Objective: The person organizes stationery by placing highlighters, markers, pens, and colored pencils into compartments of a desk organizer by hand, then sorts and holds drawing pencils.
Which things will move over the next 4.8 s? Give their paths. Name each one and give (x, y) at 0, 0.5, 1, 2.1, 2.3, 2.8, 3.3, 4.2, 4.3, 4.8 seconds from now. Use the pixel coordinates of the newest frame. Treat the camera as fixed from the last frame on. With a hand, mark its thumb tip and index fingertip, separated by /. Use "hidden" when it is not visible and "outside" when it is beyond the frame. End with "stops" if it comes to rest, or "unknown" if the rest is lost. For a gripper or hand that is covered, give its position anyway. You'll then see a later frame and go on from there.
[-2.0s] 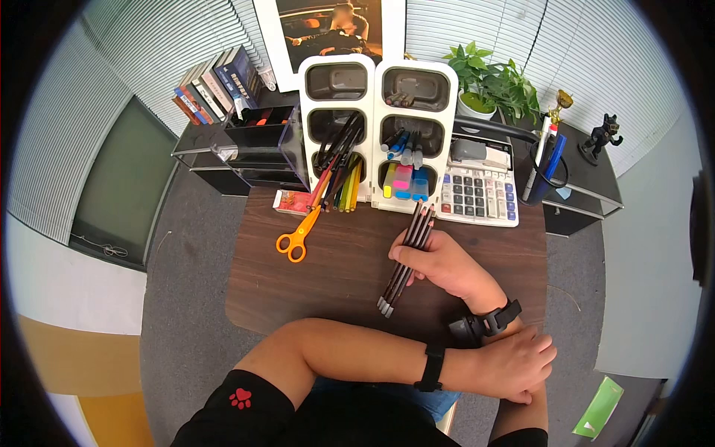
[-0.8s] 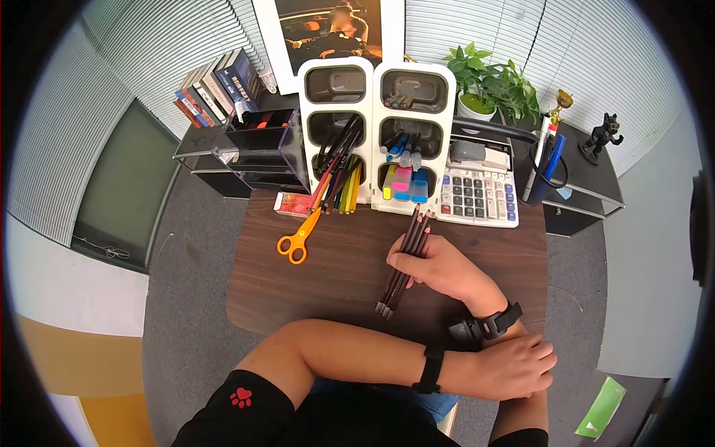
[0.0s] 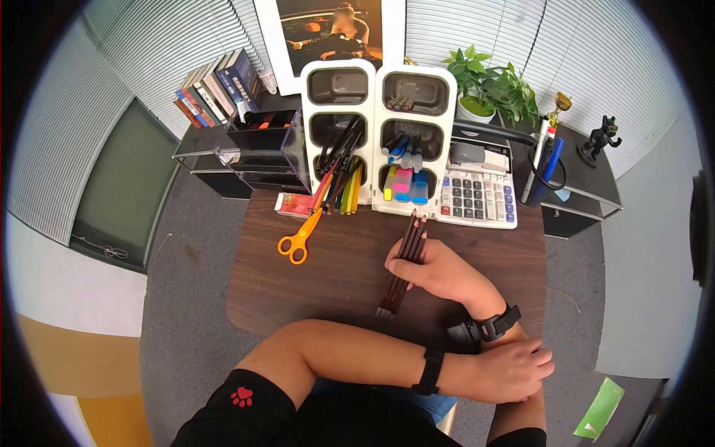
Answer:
bunch of dark brown drawing pencils: (403, 266) (404, 266) (404, 266) (404, 266) (409, 260) (468, 229) (435, 242) (439, 244) stops
left hand: (523, 396)/(520, 381) (527, 393)/(525, 377) (528, 389)/(530, 370) (531, 395)/(527, 374) (522, 401)/(527, 376) (415, 236)/(408, 216) (431, 285)/(443, 287) (431, 283)/(435, 288) stops
right hand: (390, 265)/(388, 270) (390, 267)/(388, 271) (391, 265)/(392, 272) (391, 266)/(392, 273) (397, 255)/(395, 259) (477, 193)/(467, 212) (419, 231)/(420, 239) (418, 243)/(422, 242) (422, 244)/(420, 242) (418, 246)/(416, 246)

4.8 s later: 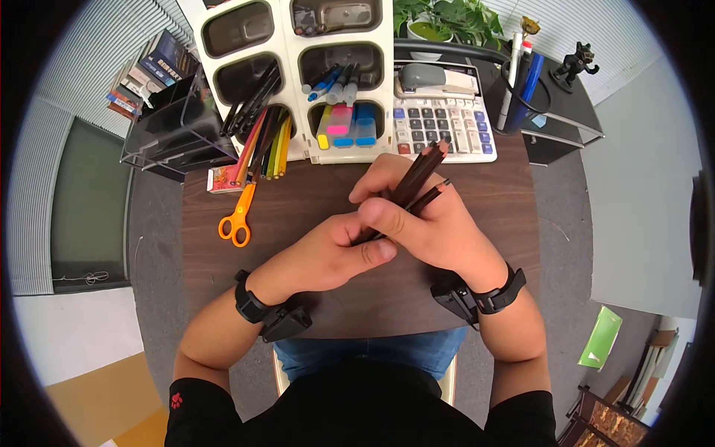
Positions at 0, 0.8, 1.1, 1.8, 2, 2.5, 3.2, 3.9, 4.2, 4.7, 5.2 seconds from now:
bunch of dark brown drawing pencils: (402, 199) (381, 238) (371, 246) (370, 250) (370, 251) (370, 253) (371, 254) (366, 245) (370, 253) (363, 247) (365, 248)
dark brown drawing pencil: hidden (399, 250) (344, 248) (358, 235) (361, 237) (357, 241) (376, 243) (387, 250) (359, 241) (370, 248) (388, 253)
left hand: (391, 250)/(400, 246) (356, 245)/(364, 222) (309, 255)/(303, 241) (322, 244)/(314, 240) (322, 240)/(315, 238) (314, 241)/(308, 238) (337, 251)/(329, 248) (345, 259)/(337, 253) (321, 246)/(314, 243) (330, 253)/(322, 250) (348, 263)/(338, 258)
right hand: (363, 209)/(363, 207) (385, 245)/(378, 246) (387, 260)/(371, 253) (384, 265)/(368, 254) (380, 263)/(364, 249) (384, 264)/(368, 251) (383, 265)/(367, 250) (382, 261)/(358, 238) (383, 265)/(369, 249) (384, 256)/(372, 250) (385, 254)/(369, 250)

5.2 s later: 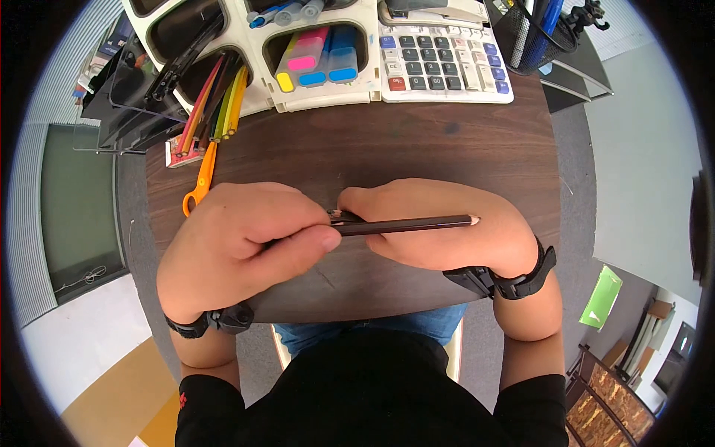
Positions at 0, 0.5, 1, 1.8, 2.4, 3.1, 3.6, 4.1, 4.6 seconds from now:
bunch of dark brown drawing pencils: (351, 218) (359, 226) (347, 218) (370, 209) (409, 222) (396, 183) (394, 192) stops
dark brown drawing pencil: (382, 227) (381, 218) (370, 229) (350, 388) (339, 285) hidden hidden hidden hidden
left hand: (327, 245)/(313, 239) (325, 238)/(313, 232) (316, 247)/(304, 240) (309, 387)/(316, 369) (338, 302)/(340, 280) unknown

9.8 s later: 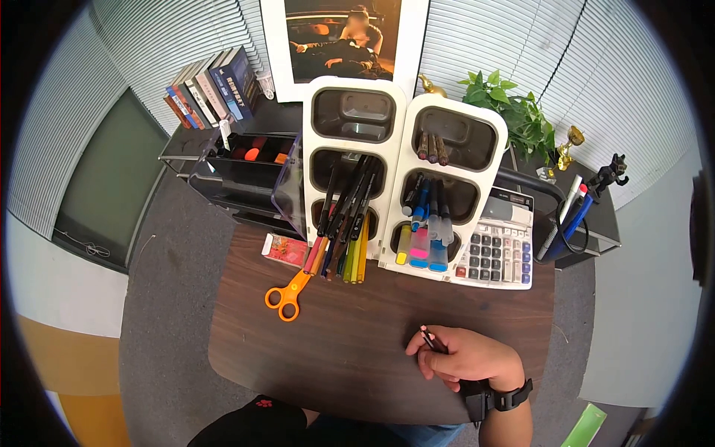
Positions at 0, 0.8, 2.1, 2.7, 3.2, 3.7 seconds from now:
bunch of dark brown drawing pencils: (438, 345) (437, 345) (441, 344) (453, 362) outside outside
dark brown drawing pencil: hidden hidden hidden hidden (378, 442) outside
right hand: (430, 361)/(413, 356) (430, 360)/(414, 356) (429, 360)/(414, 357) (432, 367)/(421, 353) outside outside

